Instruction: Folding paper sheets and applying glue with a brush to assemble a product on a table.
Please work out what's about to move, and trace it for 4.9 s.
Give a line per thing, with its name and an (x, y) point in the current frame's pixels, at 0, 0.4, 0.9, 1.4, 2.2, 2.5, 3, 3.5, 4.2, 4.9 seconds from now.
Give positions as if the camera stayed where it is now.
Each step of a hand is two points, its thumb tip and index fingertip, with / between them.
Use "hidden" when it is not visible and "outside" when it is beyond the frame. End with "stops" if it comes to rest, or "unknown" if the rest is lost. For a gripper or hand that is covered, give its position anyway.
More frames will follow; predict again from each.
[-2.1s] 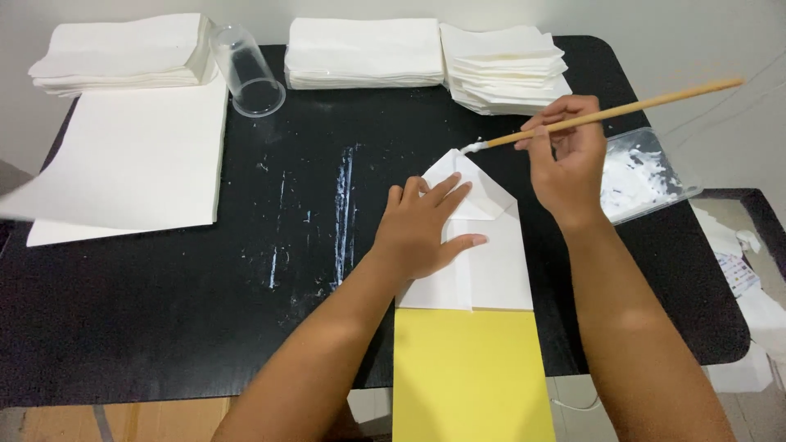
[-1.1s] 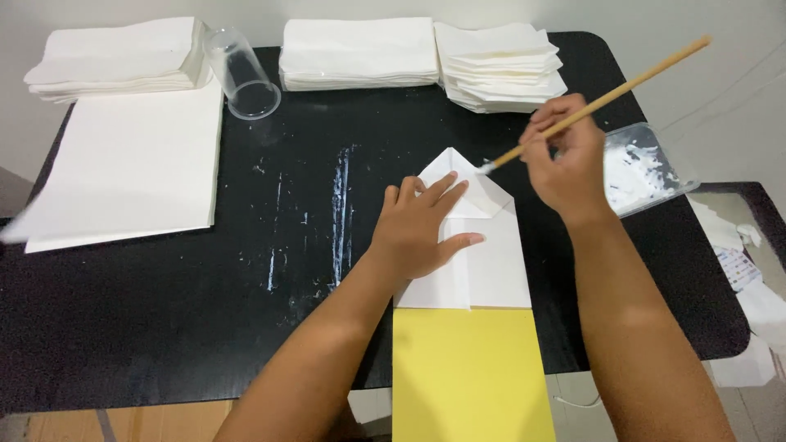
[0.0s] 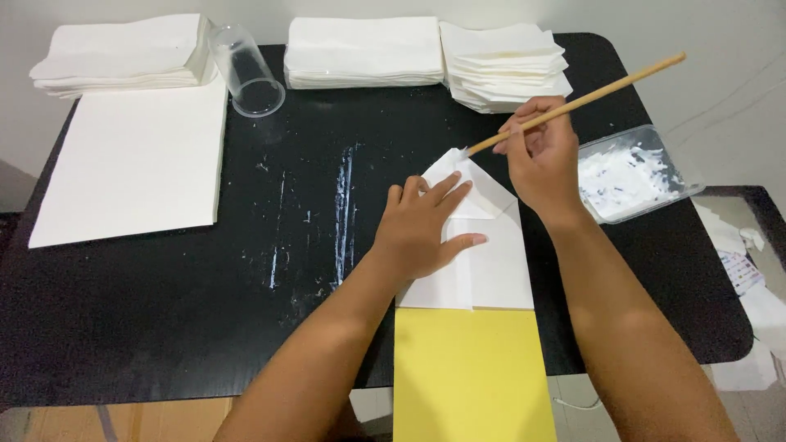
wooden glue brush: (572, 106) (578, 107) (612, 106) (713, 121) (674, 128) stops
folded white paper bag: (473, 239) (473, 241) (470, 244) (470, 240) (465, 240) (458, 245) (446, 249) (444, 253) stops
yellow cardboard template: (468, 338) (468, 338) (468, 338) (468, 338) (468, 338) (463, 347) (462, 352) (462, 350) (471, 345) (458, 349)
left hand: (483, 238)/(468, 188) (485, 238)/(468, 189) (485, 233)/(466, 187) (467, 218)/(466, 179) (448, 211)/(447, 190) (437, 210)/(417, 171) (432, 206)/(414, 157) (403, 193)/(413, 167) (413, 236)/(421, 196) (423, 233)/(425, 208)
right hand: (514, 123)/(519, 113) (524, 117)/(528, 105) (545, 124)/(552, 110) (696, 112)/(736, 94) (470, 195)/(491, 152) (454, 218)/(482, 165) (442, 217)/(455, 140) (440, 215)/(439, 163) (441, 211)/(434, 201) (452, 221)/(442, 218)

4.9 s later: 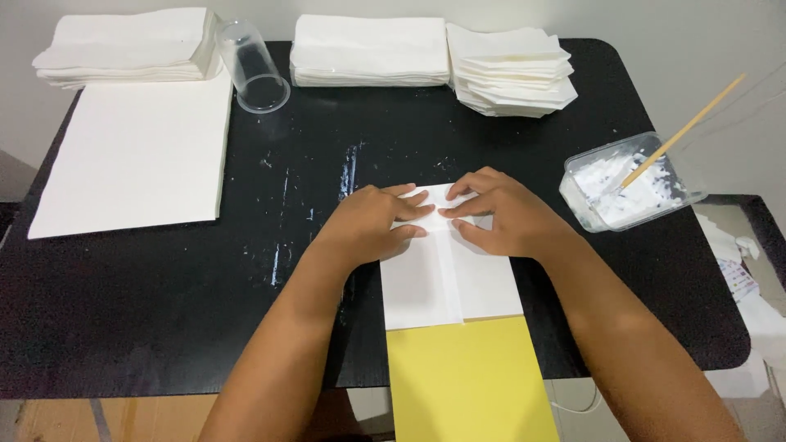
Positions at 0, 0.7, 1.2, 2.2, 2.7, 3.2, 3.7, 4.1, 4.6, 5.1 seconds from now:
folded white paper bag: (448, 257) (449, 256) (449, 257) (447, 256) (448, 257) (448, 256) (446, 259) (456, 257) (479, 231) (561, 109)
yellow cardboard template: (459, 349) (460, 349) (460, 349) (461, 349) (460, 350) (459, 349) (457, 353) (472, 352) (438, 334) (407, 132)
left hand: (428, 232)/(430, 207) (436, 234)/(441, 210) (408, 210)/(396, 205) (418, 222)/(417, 209) (411, 210)/(417, 198) (424, 243)/(428, 220) (427, 199)/(430, 193) (417, 201)/(421, 194) (403, 163)/(407, 145) (328, 167)/(350, 129)
right hand: (456, 221)/(447, 217) (457, 209)/(455, 196) (458, 210)/(457, 198) (460, 207)/(457, 203) (456, 209)/(454, 196) (454, 222)/(451, 214) (454, 199)/(449, 204) (443, 216)/(452, 188) (504, 182)/(515, 156) (630, 103)/(675, 120)

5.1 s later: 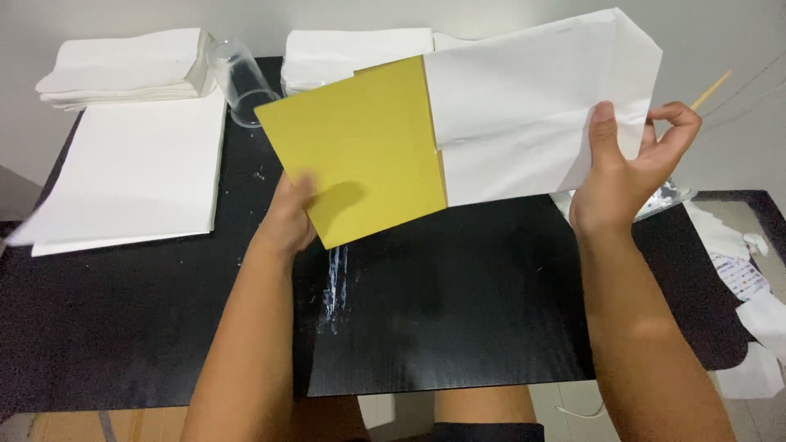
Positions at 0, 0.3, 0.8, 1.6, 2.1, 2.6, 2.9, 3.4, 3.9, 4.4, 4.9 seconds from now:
folded white paper bag: (540, 113) (510, 108) (661, 84) (587, 4) (504, 55) stops
yellow cardboard template: (387, 141) (365, 138) (385, 128) (316, 62) (334, 65) (427, 103) (445, 229) (428, 209) stops
left hand: (313, 177)/(336, 140) (307, 156)/(306, 127) (269, 151)/(260, 118) (223, 130)/(233, 105) (240, 132)/(253, 112) (194, 175)/(293, 118) (240, 128)/(287, 109) (307, 152)/(308, 154) (209, 336)/(200, 344) outside outside
right hand: (605, 104)/(650, 120) (609, 110)/(601, 114) (743, 113)/(743, 113) (623, 16)/(630, 12) (483, 71)/(508, 90) (507, 56)/(489, 48) (473, 153)/(481, 152) (473, 194)/(480, 160) (481, 297)/(473, 275) outside outside

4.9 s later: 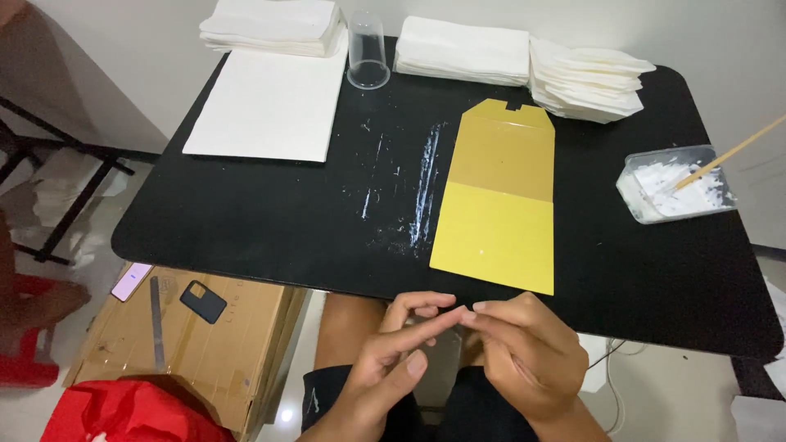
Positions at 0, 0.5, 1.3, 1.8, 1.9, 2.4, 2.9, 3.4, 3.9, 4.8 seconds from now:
white paper sheet: (270, 103) (270, 103) (270, 103) (267, 96) (265, 96) (265, 95) (267, 94) (263, 90) (249, 86) (252, 89)
left hand: (421, 352)/(463, 313) (387, 309)/(453, 302) (276, 161)/(286, 135) (277, 151)/(289, 130) (279, 149)/(289, 132) (279, 156)/(290, 136) (281, 146)/(289, 120) (280, 136)/(287, 115) (268, 112)/(268, 106) (261, 129)/(270, 120)
right hand: (482, 311)/(468, 313) (471, 317)/(461, 322) (431, 226)/(430, 210) (413, 181)/(410, 166) (416, 184)/(410, 167) (424, 189)/(417, 174) (431, 195)/(426, 183) (385, 165)/(386, 159) (290, 45)/(285, 30) (288, 29)/(289, 46)

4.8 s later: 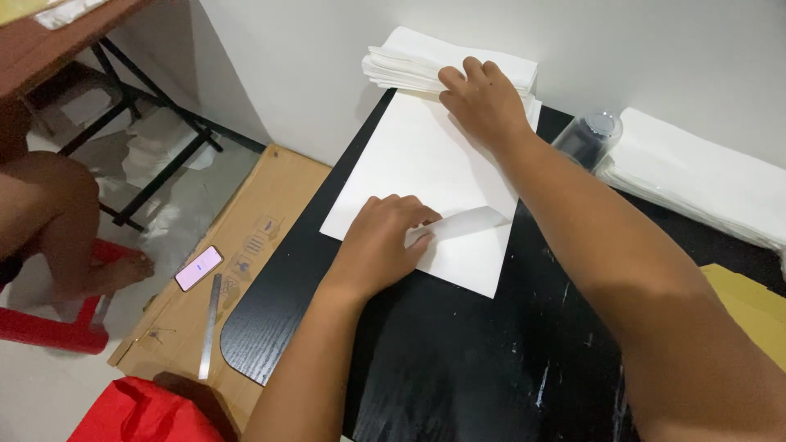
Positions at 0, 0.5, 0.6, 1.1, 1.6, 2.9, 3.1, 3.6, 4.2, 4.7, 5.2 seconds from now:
yellow cardboard template: (752, 307) (752, 307) (752, 307) (752, 307) (752, 307) (752, 307) (752, 307) outside outside outside outside
white paper sheet: (424, 172) (419, 177) (411, 180) (563, 252) outside outside (775, 394) outside outside (761, 416) (641, 351)
stack of folded white papers: (447, 69) (450, 67) (450, 67) (475, 85) stops
left hand: (428, 235)/(440, 224) (385, 192)/(404, 192) (359, 210)/(354, 202) (352, 374)/(267, 437) outside (693, 349)/(705, 291) outside outside outside outside outside
right hand: (472, 89)/(468, 111) (481, 89)/(462, 88) (487, 103)/(458, 93) (618, 281)/(595, 245) outside (754, 440)/(751, 386) outside/(760, 391) outside/(776, 391) outside/(785, 398) outside/(766, 398) (772, 441)/(779, 430)

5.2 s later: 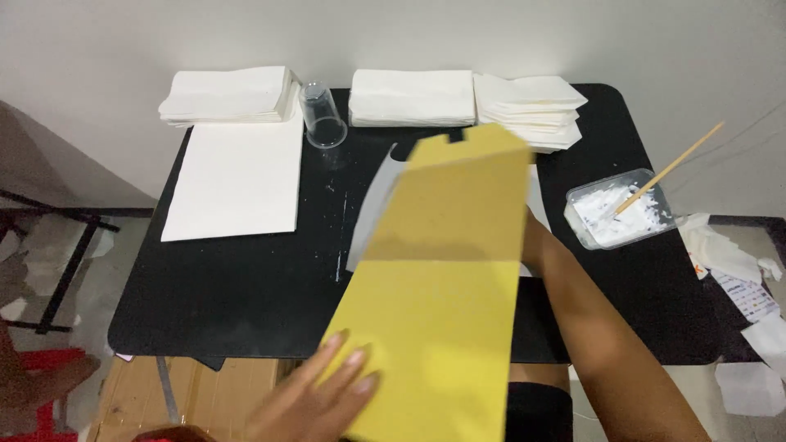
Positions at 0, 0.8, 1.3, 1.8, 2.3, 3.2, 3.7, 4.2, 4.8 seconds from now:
white paper sheet: (375, 215) (444, 216) stops
left hand: (358, 415)/(378, 384) (438, 383)/(444, 352) (434, 375)/(449, 350) (431, 376)/(448, 352) (433, 379)/(448, 350) (462, 237)/(446, 189) (463, 234)/(447, 187) (467, 228)/(449, 186) (428, 247)/(432, 248)
right hand: (465, 232)/(472, 224) (490, 212)/(483, 192) (491, 212)/(484, 192) (490, 210)/(487, 191) (483, 216)/(485, 187) (482, 214)/(479, 196) (493, 203)/(503, 186) (494, 202)/(503, 184) (505, 216)/(500, 214)

